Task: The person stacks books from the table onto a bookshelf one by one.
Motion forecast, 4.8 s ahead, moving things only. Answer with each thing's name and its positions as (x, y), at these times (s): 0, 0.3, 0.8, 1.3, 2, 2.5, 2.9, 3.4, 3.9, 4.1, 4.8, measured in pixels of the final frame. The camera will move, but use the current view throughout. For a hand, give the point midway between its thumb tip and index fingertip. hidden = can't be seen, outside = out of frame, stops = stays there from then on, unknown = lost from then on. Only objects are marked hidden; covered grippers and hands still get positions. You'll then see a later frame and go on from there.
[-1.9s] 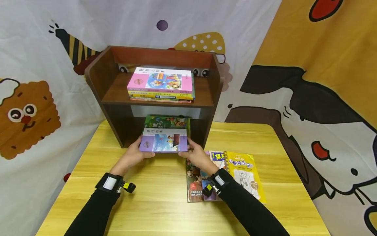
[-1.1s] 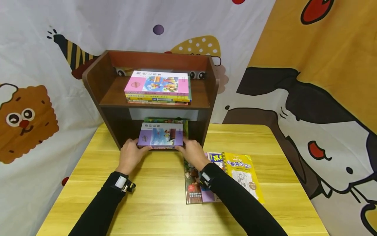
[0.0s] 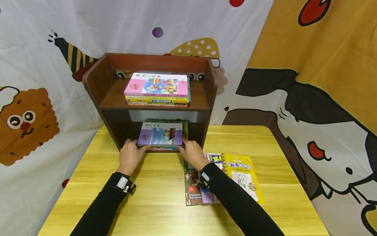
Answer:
yellow Wimpy Kid book: (243, 178) (243, 178) (241, 179) (242, 178) (240, 177) (236, 172) (217, 163) (185, 164) (178, 162) (175, 157) (173, 149)
left hand: (144, 145) (141, 150) (149, 170) (158, 175) (158, 175) (158, 170) (171, 157) (179, 153) (171, 150) (168, 148) (163, 147)
right hand: (181, 143) (188, 146) (232, 157) (245, 171) (248, 165) (246, 158) (230, 149) (200, 149) (198, 151) (199, 152) (193, 156)

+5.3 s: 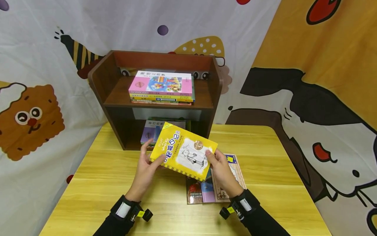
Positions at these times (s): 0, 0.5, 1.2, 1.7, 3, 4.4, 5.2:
yellow Wimpy Kid book: (184, 151) (185, 156) (179, 150) (174, 135) (159, 90) (161, 78) (161, 77)
left hand: (160, 147) (163, 146) (157, 143) (149, 128) (141, 95) (138, 89) (154, 137)
right hand: (206, 149) (207, 146) (208, 148) (207, 133) (189, 94) (185, 90) (220, 137)

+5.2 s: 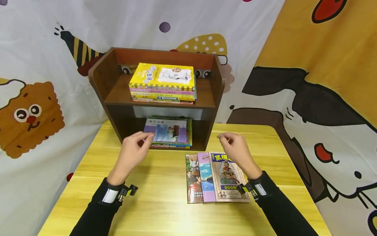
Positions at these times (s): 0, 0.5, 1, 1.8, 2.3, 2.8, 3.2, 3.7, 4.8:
beige book with blue and yellow title: (229, 177) (229, 177) (235, 182) (232, 177) (227, 175) (213, 175) (204, 171) (190, 153) (186, 150)
left hand: (155, 136) (158, 160) (165, 164) (169, 164) (175, 153) (183, 154) (178, 153) (162, 144) (156, 144)
right hand: (222, 137) (243, 167) (236, 172) (237, 162) (225, 152) (203, 151) (198, 151) (218, 141) (208, 149)

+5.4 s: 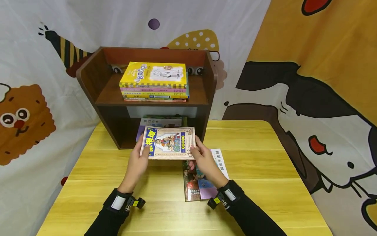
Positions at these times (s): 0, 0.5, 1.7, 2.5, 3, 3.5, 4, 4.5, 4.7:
beige book with blue and yellow title: (168, 143) (165, 137) (162, 135) (161, 128) stops
pink book with blue sea picture: (207, 182) (207, 182) (207, 182) (207, 182) (207, 182) (207, 182) (207, 182) (221, 174) (220, 174)
left hand: (146, 140) (143, 134) (144, 140) (145, 140) (145, 140) (139, 143) (154, 157) (163, 161) (164, 162)
right hand: (195, 140) (187, 133) (181, 140) (179, 136) (179, 135) (188, 138) (218, 153) (218, 162) (219, 161)

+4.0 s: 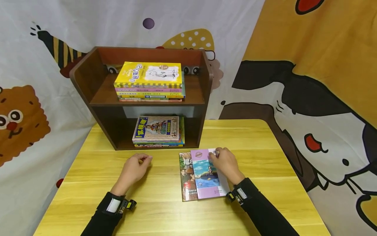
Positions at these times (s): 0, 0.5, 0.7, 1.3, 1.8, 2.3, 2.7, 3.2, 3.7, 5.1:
pink book with blue sea picture: (209, 173) (213, 174) (212, 173) (202, 174) (191, 171) (181, 166) (170, 152) (170, 147) (166, 142) (149, 87)
left hand: (151, 158) (160, 162) (161, 162) (163, 153) (172, 150) (162, 151) (149, 144) (144, 142) (141, 138) (124, 80)
right hand: (215, 153) (215, 162) (216, 161) (210, 151) (185, 144) (186, 142) (208, 136) (199, 143) (198, 138) (181, 85)

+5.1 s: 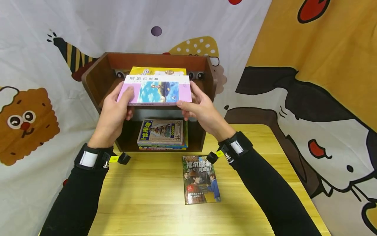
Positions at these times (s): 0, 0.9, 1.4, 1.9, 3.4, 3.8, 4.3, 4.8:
pink book with blue sea picture: (156, 90) (155, 80) (155, 77) stops
dark illustrated detective book: (201, 179) (201, 179) (201, 179) (201, 179) (201, 179) (199, 180) (195, 177) (185, 167)
left hand: (132, 84) (132, 86) (134, 88) (133, 88) (187, 171) (193, 175) (190, 166) (175, 153)
right hand: (186, 88) (180, 86) (178, 86) (179, 86) (215, 160) (213, 163) (216, 162) (207, 159)

